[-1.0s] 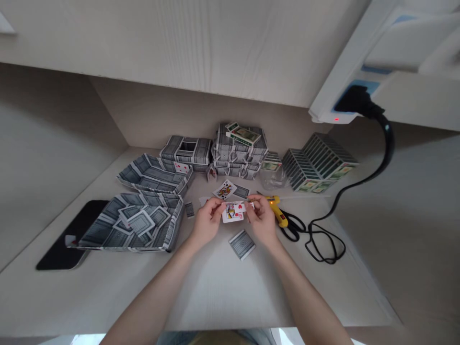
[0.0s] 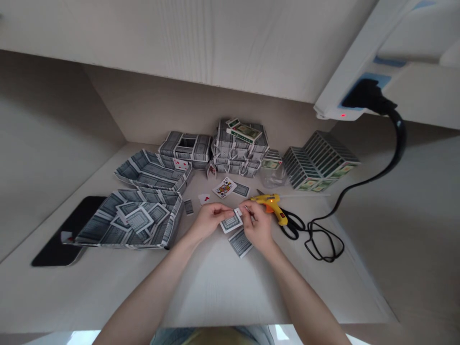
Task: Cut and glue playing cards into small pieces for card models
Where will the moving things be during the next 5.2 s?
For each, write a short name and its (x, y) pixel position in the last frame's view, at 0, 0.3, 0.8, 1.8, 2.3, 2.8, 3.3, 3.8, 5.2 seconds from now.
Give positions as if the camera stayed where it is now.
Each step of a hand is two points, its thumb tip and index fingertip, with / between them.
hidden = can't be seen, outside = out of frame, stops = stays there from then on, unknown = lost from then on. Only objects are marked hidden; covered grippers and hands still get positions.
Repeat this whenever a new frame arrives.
queen of hearts card piece: (231, 222) (231, 227) (236, 231) (236, 231) (234, 229) (233, 228) (236, 225) (231, 209) (156, 240)
small card strip with red pip: (238, 213) (238, 215) (240, 217) (240, 216) (239, 216) (239, 216) (241, 213) (239, 209) (160, 233)
left hand: (235, 214)/(234, 214) (237, 217)/(232, 225) (240, 220)/(228, 229) (241, 219)/(229, 229) (239, 218)/(232, 227) (238, 217)/(232, 227) (238, 216)/(235, 222) (226, 210)/(229, 210) (212, 206)/(214, 199)
right hand: (244, 211)/(240, 209) (242, 211)/(239, 211) (243, 212)/(241, 211) (243, 212)/(240, 211) (243, 212)/(241, 210) (243, 213)/(241, 211) (244, 209)/(242, 204) (242, 214)/(239, 211) (201, 208)/(197, 209)

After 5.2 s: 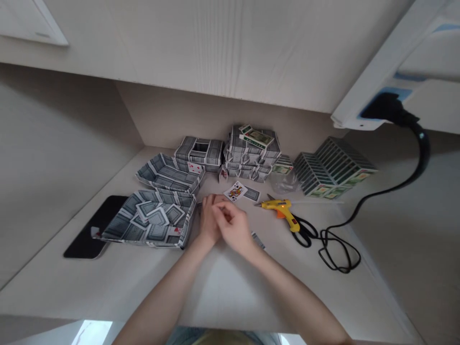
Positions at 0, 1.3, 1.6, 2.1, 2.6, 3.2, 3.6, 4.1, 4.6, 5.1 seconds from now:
king of hearts card piece: (224, 175) (222, 175) (229, 174) (242, 219) (242, 210) (242, 206) (246, 209) stops
left hand: (224, 209)/(227, 202) (223, 209)/(230, 204) (225, 205)/(228, 200) (238, 214)/(242, 213) (232, 208)/(235, 206) (232, 204)/(231, 205) (236, 207)/(235, 209) stops
right hand: (216, 210)/(212, 210) (225, 174)/(229, 177) (232, 173)/(233, 176) (248, 214)/(246, 209) (276, 217)/(289, 210) (274, 217)/(282, 209) (273, 214)/(281, 207) (275, 215)/(279, 207) (279, 215)/(282, 206) (280, 215)/(289, 210)

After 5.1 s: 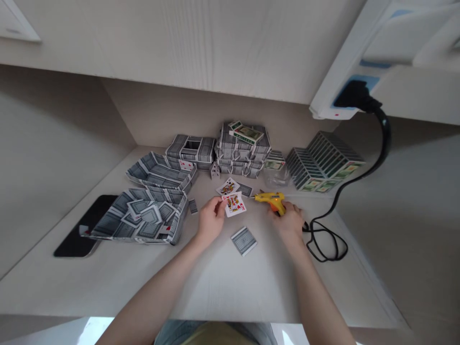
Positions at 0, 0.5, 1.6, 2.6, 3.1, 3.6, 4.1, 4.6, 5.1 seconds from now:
king of hearts card piece: (234, 204) (216, 191) (218, 191) (223, 196) (223, 197) (224, 198) (226, 201) (230, 206) (233, 210)
small card strip with red diamond: hidden hidden hidden (234, 203) (235, 210) (242, 206) stops
left hand: (226, 203)/(226, 205) (211, 195)/(211, 200) (210, 194)/(210, 196) (215, 196)/(216, 194) (215, 196)/(216, 194) (215, 196)/(217, 194) (217, 197)/(219, 195) (223, 200)/(225, 199) (225, 204)/(228, 202)
right hand: (271, 209)/(281, 204) (231, 226)/(229, 223) (215, 228)/(209, 228) (241, 206)/(241, 203) (241, 208)/(247, 211) (245, 208)/(246, 206) (241, 206)/(245, 206) (247, 200)/(247, 196) (247, 200)/(247, 199)

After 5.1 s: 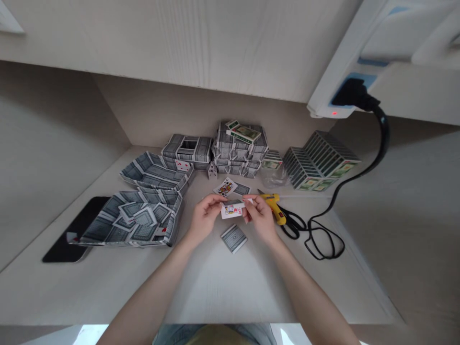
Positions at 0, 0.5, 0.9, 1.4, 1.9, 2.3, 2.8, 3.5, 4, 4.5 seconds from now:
king of hearts card piece: (231, 210) (228, 218) (229, 226) (230, 227) (234, 228) (239, 206) (205, 210) (143, 219) stops
seven of spades card piece: (212, 171) (212, 171) (212, 171) (212, 171) (212, 171) (212, 171) (212, 171) (213, 171) (221, 191) (222, 194)
small card strip with red diamond: (241, 206) (239, 208) (236, 215) (235, 217) (240, 214) (249, 198) (206, 208) (128, 226) stops
left hand: (223, 204)/(226, 202) (232, 208)/(232, 208) (234, 217)/(232, 220) (236, 217)/(229, 223) (239, 219)/(232, 223) (227, 203)/(233, 215) (224, 202)/(227, 200) (220, 208)/(223, 202) (217, 200)/(217, 190) (215, 198)/(214, 198)
right hand: (245, 200)/(245, 199) (240, 210)/(238, 207) (240, 213)/(236, 212) (240, 214)/(235, 213) (243, 206)/(240, 212) (253, 190)/(249, 197) (188, 178)/(185, 175) (219, 172)/(220, 173) (225, 197)/(226, 198) (260, 202)/(270, 200)

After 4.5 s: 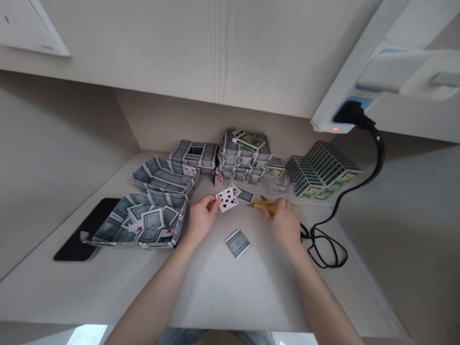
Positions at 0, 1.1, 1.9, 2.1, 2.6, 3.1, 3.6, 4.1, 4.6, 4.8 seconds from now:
yellow hot glue gun: (270, 207) (270, 206) (270, 204) (270, 204) (273, 203) (279, 209) stops
seven of spades card piece: (227, 199) (236, 208) (237, 208) (236, 208) (237, 210) (227, 199) (215, 188) (218, 189) (221, 194) (224, 195)
small white card strip: hidden hidden hidden hidden hidden hidden hidden (215, 217) (232, 218) (240, 213)
left hand: (221, 203)/(219, 203) (228, 208)/(227, 208) (229, 207)/(227, 210) (229, 207)/(227, 209) (227, 207)/(227, 209) (217, 201)/(216, 201) (209, 194)/(208, 194) (212, 194)/(210, 194) (214, 197)/(213, 196) (217, 199)/(215, 198)
right hand: (264, 208)/(274, 206) (264, 215)/(272, 214) (270, 215)/(272, 215) (270, 215)/(272, 215) (273, 214)/(276, 213) (275, 214)/(289, 211) (229, 222)/(223, 220) (208, 227)/(209, 214) (230, 220)/(232, 222) (240, 214)/(240, 215)

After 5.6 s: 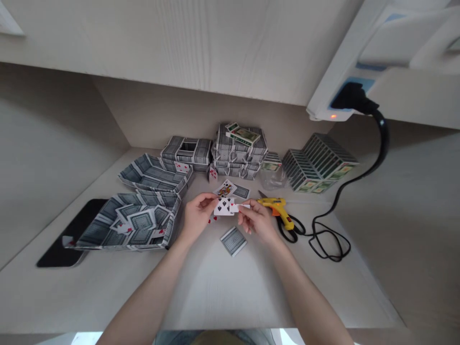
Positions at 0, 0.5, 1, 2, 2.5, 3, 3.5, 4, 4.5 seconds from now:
seven of spades card piece: (224, 206) (227, 209) (228, 213) (227, 218) (229, 227) (230, 225) (230, 218) (220, 198) (128, 237)
small white card strip: (239, 208) (240, 207) (242, 207) (240, 210) (233, 217) (233, 217) (235, 213) (231, 202) hidden
left hand: (217, 201)/(218, 199) (219, 204)/(221, 202) (222, 209)/(228, 205) (230, 209)/(229, 206) (232, 220)/(229, 223) (232, 217)/(227, 224) (230, 214)/(226, 222) (220, 208)/(214, 189) unknown
right hand: (241, 206)/(243, 209) (242, 206)/(244, 209) (241, 207)/(243, 210) (240, 211)/(238, 212) (238, 218)/(235, 220) (238, 216)/(235, 218) (238, 213)/(240, 216) (236, 207)/(237, 206) (193, 184)/(195, 178)

